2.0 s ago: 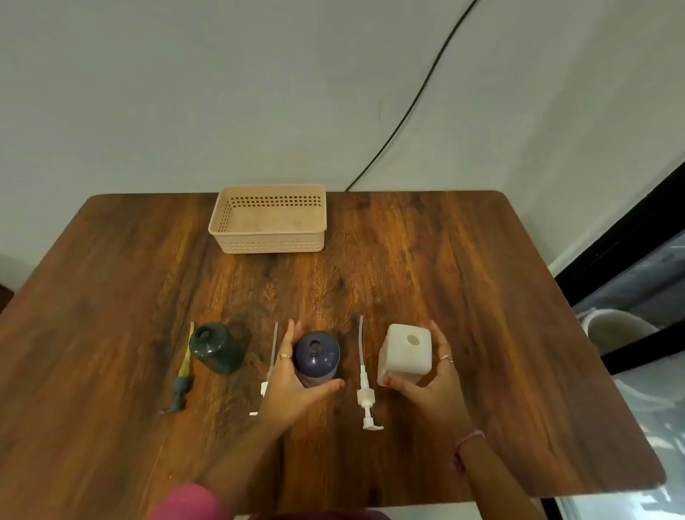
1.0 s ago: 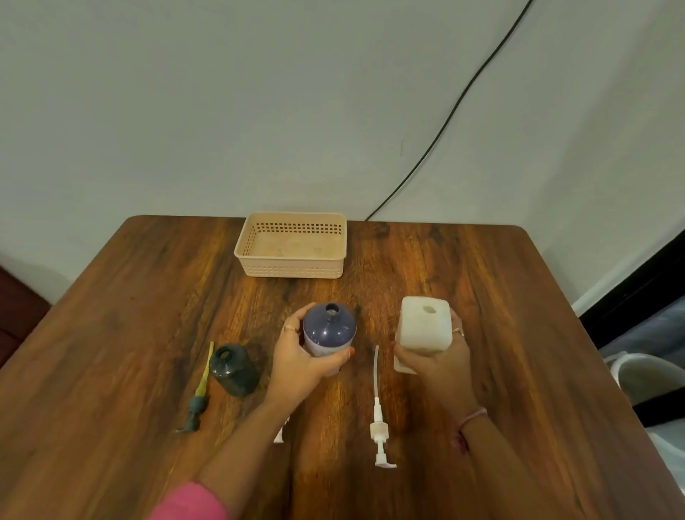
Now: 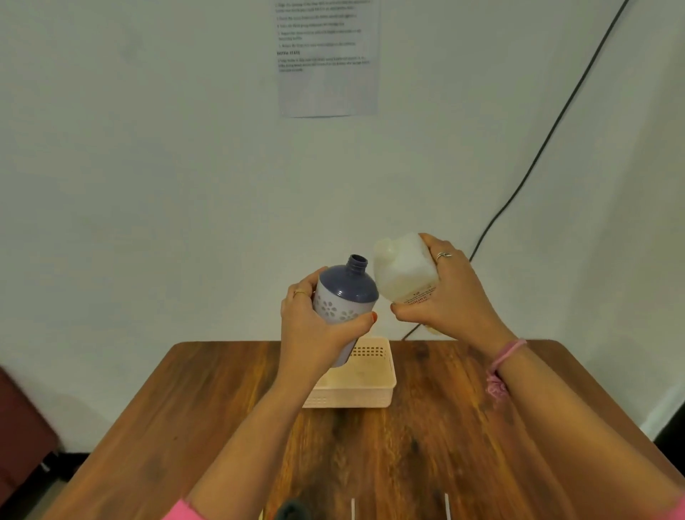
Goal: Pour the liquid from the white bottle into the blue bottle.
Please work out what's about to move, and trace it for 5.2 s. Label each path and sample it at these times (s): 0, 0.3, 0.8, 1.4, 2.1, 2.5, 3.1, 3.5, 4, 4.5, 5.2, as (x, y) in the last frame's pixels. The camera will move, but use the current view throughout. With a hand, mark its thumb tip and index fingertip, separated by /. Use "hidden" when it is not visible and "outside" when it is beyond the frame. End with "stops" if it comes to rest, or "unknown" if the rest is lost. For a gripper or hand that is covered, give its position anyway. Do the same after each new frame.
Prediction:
white square bottle: (410, 274) (392, 255) (384, 247) stops
blue bottle with patterned label: (344, 306) (325, 290) (319, 286) (320, 287) (318, 290) (319, 289) (320, 291) stops
left hand: (376, 316)/(330, 269) (357, 302)/(312, 255) (350, 299)/(306, 252) (347, 301)/(305, 256) (347, 302)/(302, 255) (348, 302)/(304, 256) (350, 305)/(307, 259) stops
right hand: (389, 310)/(405, 243) (379, 293)/(390, 218) (374, 283)/(377, 208) (376, 284)/(372, 207) (378, 284)/(371, 209) (380, 282)/(371, 206) (382, 284)/(371, 208) stops

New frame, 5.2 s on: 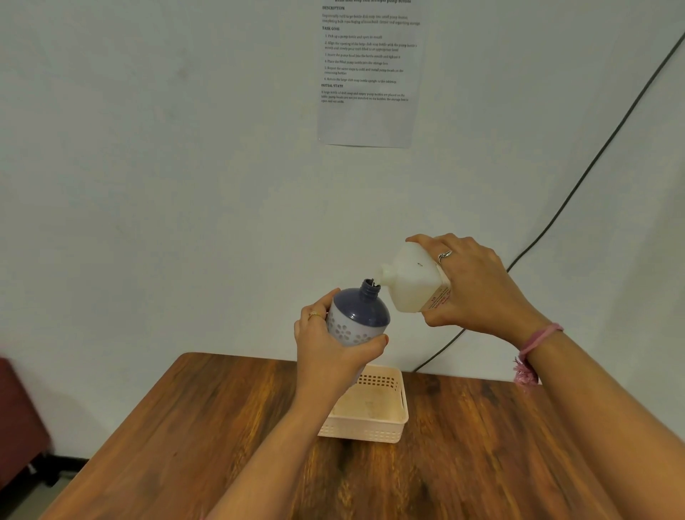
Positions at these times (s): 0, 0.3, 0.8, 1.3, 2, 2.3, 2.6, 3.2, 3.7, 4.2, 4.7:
white square bottle: (423, 278) (423, 278) (425, 279) (428, 279) (432, 281) (434, 281) (436, 282) (442, 282) (448, 283) (456, 293) (486, 340)
blue bottle with patterned label: (356, 324) (357, 326) (361, 328) (364, 329) (369, 335) (373, 337) (376, 338) (383, 340) (391, 341) (405, 351) (431, 393)
left hand: (388, 340)/(344, 290) (389, 342)/(344, 291) (392, 345)/(348, 293) (394, 344)/(349, 293) (397, 347)/(352, 296) (401, 350)/(353, 298) (403, 350)/(356, 298) (412, 352)/(363, 297) (417, 351)/(367, 299) (428, 355)/(375, 305) (443, 388)/(394, 338)
right hand: (422, 315)/(412, 240) (423, 316)/(412, 240) (425, 318)/(414, 240) (429, 317)/(416, 239) (433, 320)/(420, 242) (435, 322)/(423, 242) (438, 321)/(424, 241) (443, 320)/(430, 240) (449, 321)/(436, 241) (455, 333)/(448, 253) (470, 378)/(474, 306)

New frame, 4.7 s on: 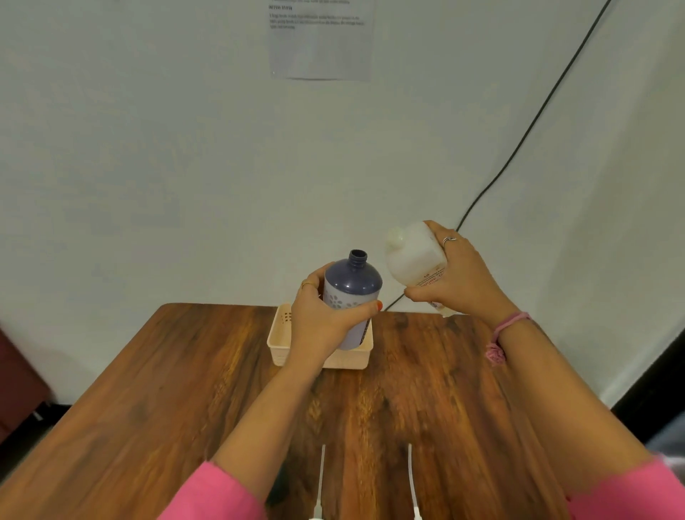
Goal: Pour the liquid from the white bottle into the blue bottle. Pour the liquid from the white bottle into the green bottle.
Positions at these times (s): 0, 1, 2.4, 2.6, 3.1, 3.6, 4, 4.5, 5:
white square bottle: (421, 261) (447, 400) (379, 370) (362, 356) (342, 270) (325, 217) (316, 211) (313, 207) (313, 205)
blue bottle with patterned label: (351, 297) (386, 458) (320, 445) stops
translucent green bottle: (278, 488) (278, 488) (261, 441) (257, 388) (245, 294) (223, 259) (214, 255) stops
left hand: (378, 303)/(338, 263) (400, 476)/(364, 431) (281, 470)/(266, 429) (283, 412)/(264, 371) (293, 317)/(266, 273) (285, 283)/(250, 241) (280, 280)/(242, 239) stops
right hand: (405, 295)/(412, 231) (425, 417)/(449, 373) (356, 389)/(381, 344) (339, 376)/(360, 330) (326, 305)/(342, 242) (320, 256)/(316, 186) (317, 250)/(305, 179) (317, 244)/(303, 174) (319, 240)/(304, 172)

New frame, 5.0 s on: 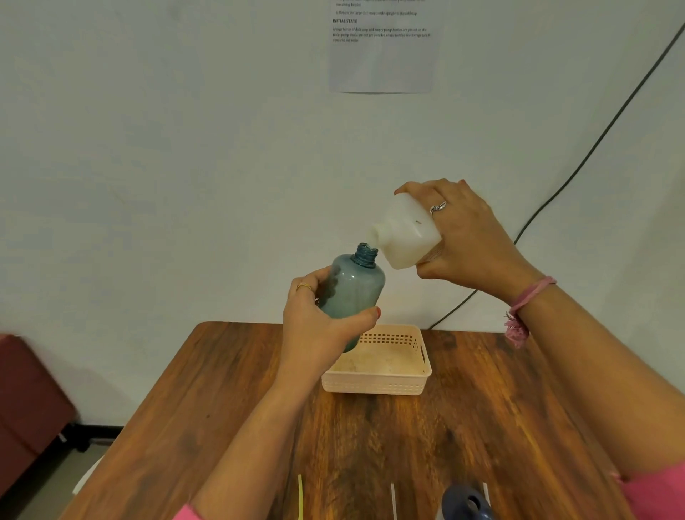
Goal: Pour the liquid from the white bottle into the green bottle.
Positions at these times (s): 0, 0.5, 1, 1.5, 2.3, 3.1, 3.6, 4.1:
right hand: (417, 267)/(403, 193) (417, 267)/(402, 192) (418, 265)/(402, 191) (418, 264)/(401, 191) (415, 261)/(396, 188) (413, 260)/(395, 186) stops

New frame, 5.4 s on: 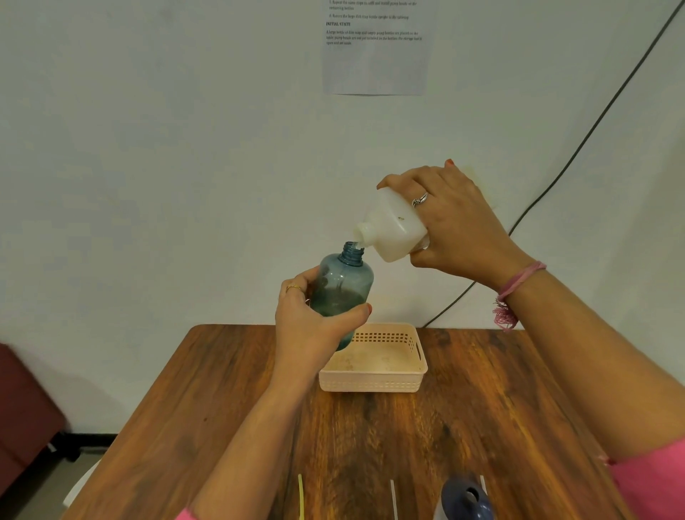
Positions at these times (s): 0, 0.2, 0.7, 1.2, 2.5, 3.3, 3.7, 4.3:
white square bottle: (399, 222) (398, 222) (397, 221) (397, 222) (394, 226) (419, 278) (432, 330) (457, 372)
translucent green bottle: (341, 292) (341, 292) (339, 293) (339, 293) (338, 295) (325, 330) (330, 407) (340, 474)
left hand: (371, 309)/(326, 266) (371, 309)/(326, 265) (371, 310)/(325, 267) (370, 311)/(326, 267) (368, 311)/(324, 268) (352, 347)/(310, 310) (353, 424)/(317, 384) (362, 496)/(330, 458)
right hand: (409, 254)/(386, 185) (410, 254)/(385, 185) (409, 255)/(385, 184) (411, 255)/(384, 184) (406, 258)/(383, 187) (394, 306)/(414, 239) (405, 358)/(425, 300) (430, 395)/(455, 339)

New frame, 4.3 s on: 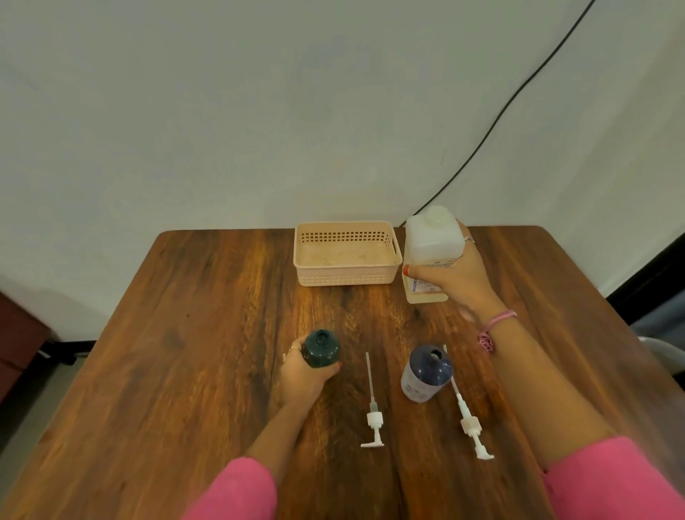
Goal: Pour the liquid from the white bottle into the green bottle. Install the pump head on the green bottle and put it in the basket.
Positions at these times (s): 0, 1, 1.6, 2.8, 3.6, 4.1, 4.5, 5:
white square bottle: (432, 252) (532, 302) (564, 366) (494, 360) stops
translucent green bottle: (320, 350) (321, 359) (321, 359) (321, 359) (326, 360) (317, 314) (297, 253) (298, 211)
green pump head with yellow tube: (288, 411) (288, 411) (288, 411) (291, 383) (373, 307) (378, 217) (357, 121) (309, 95)
left hand: (341, 364)/(311, 338) (379, 336)/(367, 313) (409, 359)/(410, 350) (298, 390)/(290, 391) (338, 388)/(319, 343) (337, 339)/(313, 302) (323, 279)/(289, 243) (326, 238)/(285, 194)
right hand: (405, 273)/(433, 221) (487, 315)/(514, 274) (513, 390)/(534, 342) (344, 371)/(331, 347) (365, 315)/(368, 293) (368, 219)/(370, 206) (350, 110)/(348, 96) (290, 85)/(291, 76)

